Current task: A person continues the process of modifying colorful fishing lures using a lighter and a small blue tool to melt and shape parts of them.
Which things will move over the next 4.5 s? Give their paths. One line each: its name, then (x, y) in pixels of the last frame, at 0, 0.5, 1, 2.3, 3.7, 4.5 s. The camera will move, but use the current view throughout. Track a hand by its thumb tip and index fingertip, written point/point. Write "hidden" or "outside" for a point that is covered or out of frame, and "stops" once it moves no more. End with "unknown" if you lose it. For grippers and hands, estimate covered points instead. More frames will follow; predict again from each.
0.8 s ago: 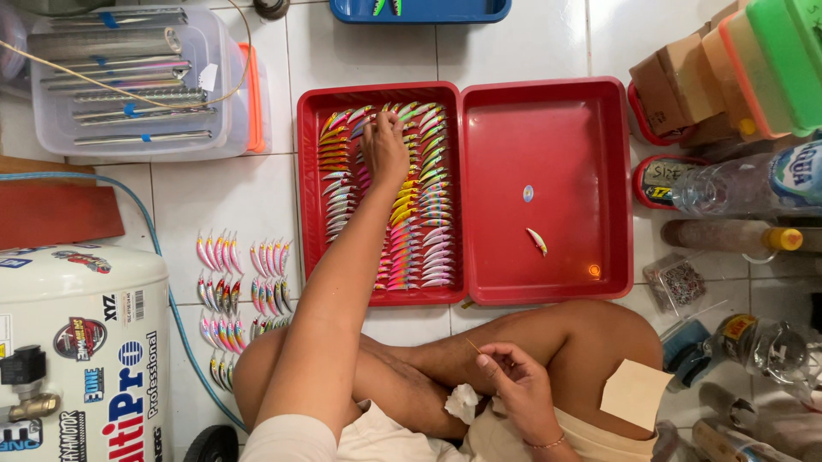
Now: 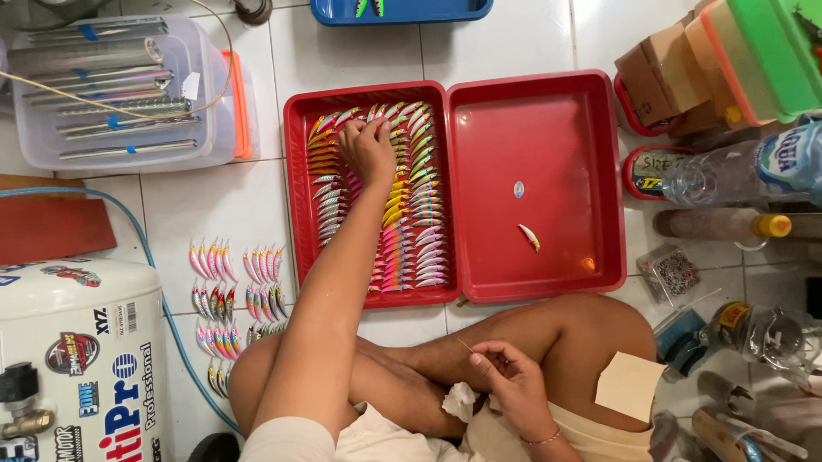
small multicolored fishing lure: (529, 236) (529, 236) (529, 236) (497, 312) (556, 412) (574, 461)
thin wooden toothpick: (465, 345) (473, 347) (470, 348) (532, 404) (654, 447) outside
left hand: (388, 125)/(384, 121) (513, 188)/(516, 182) (393, 134)/(393, 121) (498, 319)/(500, 318) (552, 421)/(552, 404) (567, 458)/(572, 443)
right hand: (475, 357)/(474, 352) (482, 358)/(481, 353) (479, 357)/(477, 354) (545, 425)/(543, 414) outside outside

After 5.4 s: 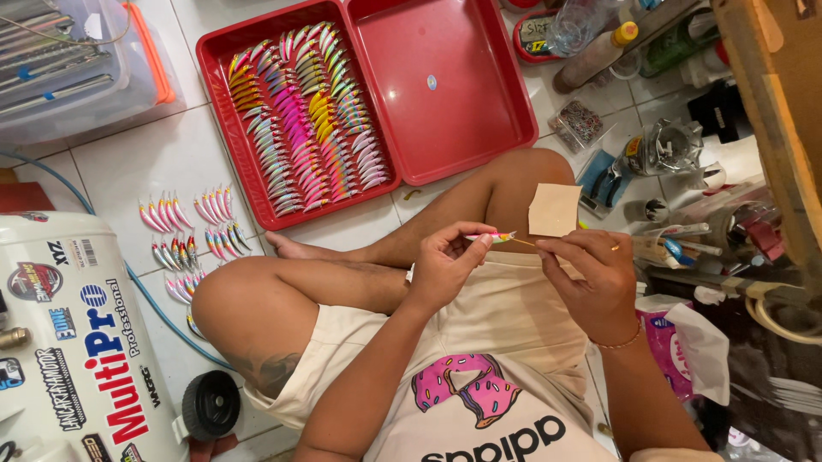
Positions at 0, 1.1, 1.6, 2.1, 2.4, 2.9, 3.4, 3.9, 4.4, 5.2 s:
small multicolored fishing lure: (493, 237) (471, 219) (475, 216) (477, 222) (485, 228) (495, 236) (495, 237) (494, 237) (396, 166) hidden
thin wooden toothpick: (527, 243) (560, 214) (566, 218) (556, 222) (554, 226) (524, 244) (521, 243) (536, 238) hidden hidden
left hand: (488, 239)/(491, 228) (461, 214)/(462, 210) (463, 215)/(463, 208) (465, 217)/(466, 210) (474, 222)/(476, 214) (481, 230)/(484, 224) (482, 230)/(486, 225) (481, 230)/(485, 224) (394, 182)/(394, 171) (295, 56)/(295, 57)
right hand: (547, 246)/(542, 245) (576, 223)/(575, 219) (580, 228)/(578, 225) (571, 235)/(570, 229) (568, 239)/(569, 229) (540, 251)/(539, 243) (541, 254)/(535, 248) (551, 251)/(552, 244) (609, 212)/(611, 209) (591, 181)/(592, 181)

